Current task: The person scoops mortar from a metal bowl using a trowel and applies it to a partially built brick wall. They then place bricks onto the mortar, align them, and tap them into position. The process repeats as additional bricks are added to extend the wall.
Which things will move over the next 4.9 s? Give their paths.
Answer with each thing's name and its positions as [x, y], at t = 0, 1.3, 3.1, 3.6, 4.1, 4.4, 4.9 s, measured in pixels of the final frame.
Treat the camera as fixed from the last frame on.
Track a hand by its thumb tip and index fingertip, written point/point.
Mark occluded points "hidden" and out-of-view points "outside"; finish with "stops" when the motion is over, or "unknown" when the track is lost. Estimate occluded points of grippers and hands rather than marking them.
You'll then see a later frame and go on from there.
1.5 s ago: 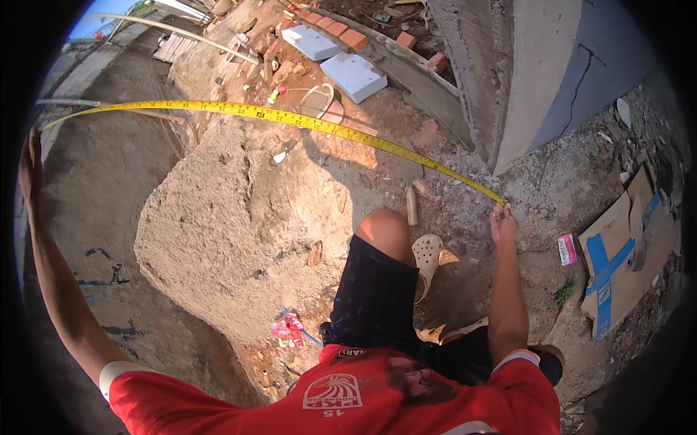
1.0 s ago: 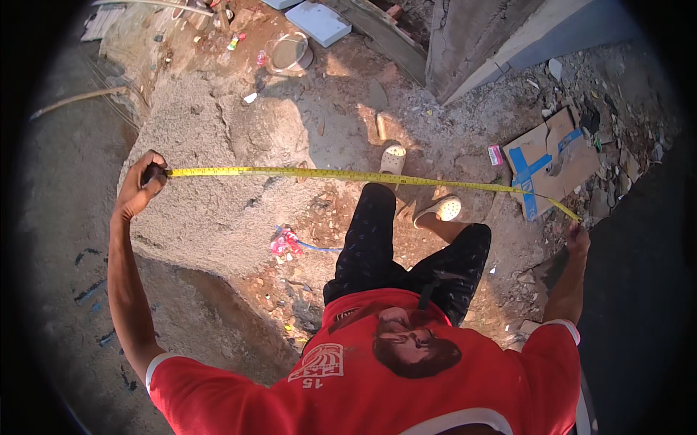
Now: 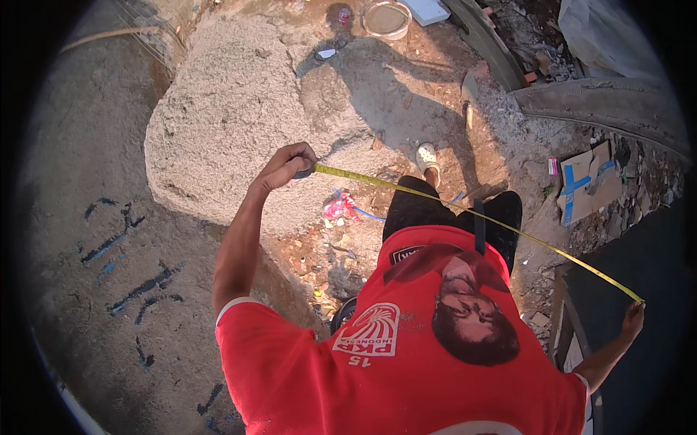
yellow tape measure: [304, 169] [347, 140] [300, 77] [318, 62] [323, 98] [320, 120] [366, 78]
left hand: [302, 168]/[310, 166] [347, 134]/[347, 136] [306, 60]/[303, 68] [327, 48]/[319, 54] [328, 86]/[331, 91] [320, 107]/[326, 111] [375, 74]/[365, 79]
right hand: [644, 303]/[640, 296] [538, 87]/[537, 90] unknown

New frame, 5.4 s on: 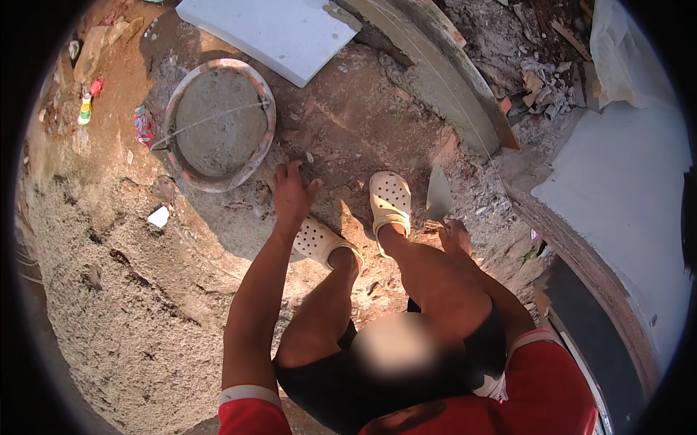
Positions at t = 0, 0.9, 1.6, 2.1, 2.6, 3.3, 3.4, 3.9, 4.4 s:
yellow tape measure: [274, 253] [316, 165] stops
trowel with wooden handle: [440, 209] [363, 84] [344, 79] [293, 88] [270, 107] [301, 98] [312, 100] [340, 89] [337, 149]
round mortar bucket: [219, 125] [219, 125] [259, 116] [229, 110] [203, 93] [237, 104] [249, 109] [286, 111] [289, 112]
left hand: [317, 184]/[297, 163] [145, 121]/[172, 116] [185, 120]/[212, 134] [164, 129]/[182, 121] [153, 122]/[149, 121] [185, 138]/[170, 125] [193, 140]/[187, 133] [208, 144]/[225, 135] [214, 145]/[234, 134]
right hand: [441, 229]/[448, 225] [383, 123]/[386, 105] [387, 114]/[384, 86] [319, 109]/[318, 88] [306, 136]/[314, 120] [333, 135]/[339, 119] [344, 134]/[351, 113] [373, 119]/[378, 95] [345, 153]/[351, 138]

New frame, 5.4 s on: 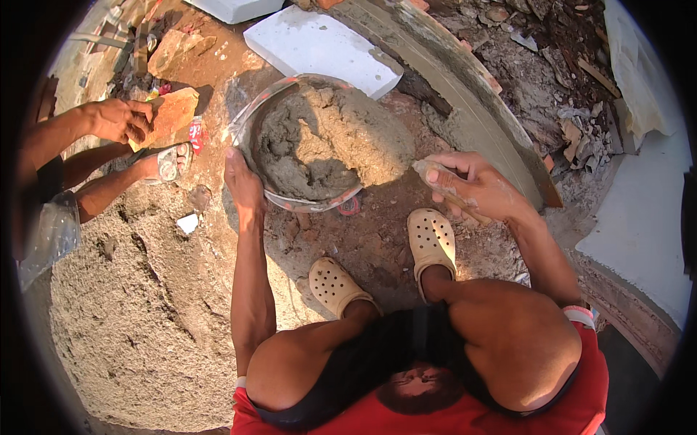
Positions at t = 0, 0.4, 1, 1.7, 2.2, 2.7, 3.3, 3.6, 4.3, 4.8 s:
trowel with wooden handle: [405, 159] [486, 80] [445, 63] [432, 56] [475, 67] [362, 87] [358, 154] [361, 155] [497, 99] [488, 100]
round mortar bucket: [307, 142] [289, 150] [283, 154] [285, 158] [290, 152] [317, 143] [313, 145] [314, 142] [289, 150] [282, 153]
left hand: [229, 147]/[249, 138] [221, 162]/[234, 155] [219, 168]/[230, 159] [221, 170]/[232, 159] [220, 166]/[235, 156] [243, 151]/[256, 152] [244, 151]/[261, 149] [238, 147]/[257, 147] [219, 162]/[233, 156] [222, 164]/[229, 162]
right hand: [427, 170]/[423, 172] [502, 91]/[497, 93] [456, 82]/[461, 78] [447, 75]/[452, 71] [499, 88]/[490, 66] [410, 121]/[399, 100] [371, 161]/[370, 154] [369, 160]/[370, 157] [520, 115]/[512, 106] [496, 131]/[499, 117]

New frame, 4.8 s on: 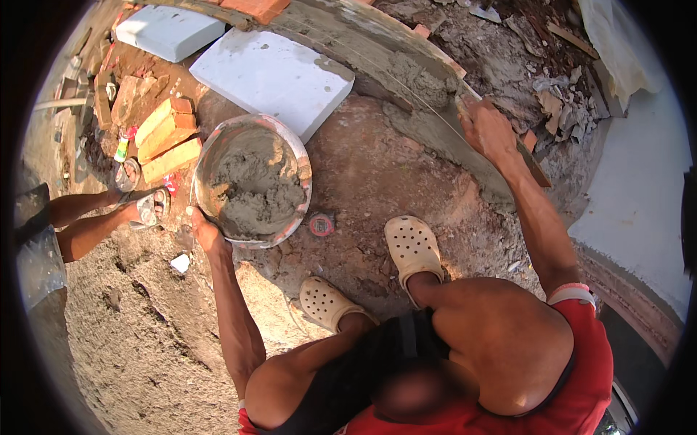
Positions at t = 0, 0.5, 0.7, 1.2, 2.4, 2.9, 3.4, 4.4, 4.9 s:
trowel with wooden handle: [452, 87] [456, 73] [445, 78] [482, 109] [318, 116] [336, 205] [329, 208] [508, 145] [515, 168]
round mortar bucket: [253, 181] [254, 180] [254, 179] [254, 180] [273, 179] [273, 187] [272, 185] [261, 176] [260, 176]
left hand: [197, 205]/[204, 199] [194, 206]/[202, 198] [193, 207]/[202, 198] [195, 205]/[204, 197] [207, 206]/[226, 198] [220, 213]/[236, 201] [212, 210]/[232, 200] [192, 206]/[206, 201] [194, 209]/[206, 204]
right hand: [466, 120]/[467, 103] [481, 108]/[480, 87] [470, 115]/[466, 92] [518, 148]/[508, 134] [381, 149]/[366, 121] [347, 214]/[346, 197] [341, 220]/[340, 204] [521, 168]/[523, 147] [524, 193]/[525, 169]

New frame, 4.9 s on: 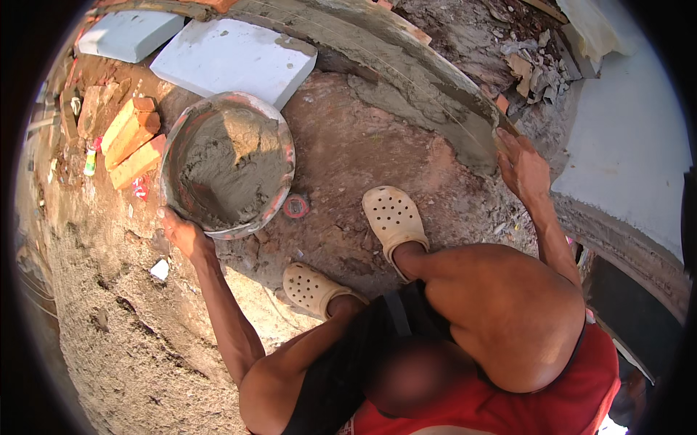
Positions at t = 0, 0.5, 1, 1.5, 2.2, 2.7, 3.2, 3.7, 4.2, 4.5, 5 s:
trowel with wooden handle: [490, 128] [299, 81] [305, 156] [312, 166] [501, 117] [518, 160] [500, 135] [532, 170] [314, 116] [238, 185] [242, 187]
round mortar bucket: [228, 165] [238, 170] [237, 173] [232, 171] [228, 165] [227, 166] [226, 165] [227, 165] [218, 173] [219, 182] [217, 181]
left hand: [165, 209]/[177, 203] [183, 205]/[201, 197] [191, 202]/[207, 192] [177, 201]/[198, 191] [161, 205]/[176, 197] [159, 207]/[173, 200] [161, 207]/[177, 198] [162, 207]/[177, 199] [170, 208]/[189, 192] [185, 224]/[204, 210] [138, 153]/[153, 163]
right hand: [502, 152]/[501, 128] [356, 111]/[341, 85] [318, 175]/[307, 154] [321, 183]/[311, 163] [524, 147]/[518, 132] [531, 177]/[532, 163] [522, 146]/[522, 147] [550, 177]/[554, 175] [393, 144]/[357, 112] [255, 194]/[238, 168] [233, 101]/[236, 81]

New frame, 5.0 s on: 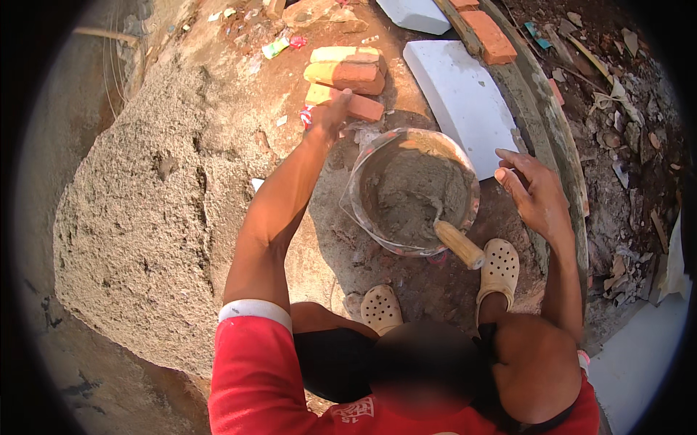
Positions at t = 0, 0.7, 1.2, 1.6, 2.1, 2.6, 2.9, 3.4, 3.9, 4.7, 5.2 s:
red clay brick: [345, 103] [399, 64] [557, 100] [526, 94] [521, 92] [519, 93] [517, 94] [516, 96] [516, 96] [526, 98] [526, 98]
red clay brick: [343, 74] [343, 74] [343, 74] [343, 74] [343, 74] [343, 74] [343, 74] [343, 74] [343, 74] [333, 88] [507, 79]
left hand: [342, 91]/[344, 110] [380, 55]/[365, 57] [528, 101]/[499, 97] [441, 174]/[420, 155] [433, 188]/[413, 171] [427, 192]/[411, 175] [417, 190]/[407, 174] [408, 159]/[398, 151] [355, 73]/[340, 83] [339, 75]/[344, 80] [487, 113]/[472, 100]
right hand: [501, 174]/[503, 155] [486, 121]/[499, 63] [549, 111]/[559, 86] [516, 111]/[527, 89] [509, 110]/[518, 89] [513, 98]/[514, 81] [514, 98]/[512, 83] [512, 93]/[508, 79] [513, 97]/[509, 83] [554, 106]/[552, 91] [527, 111]/[535, 67]

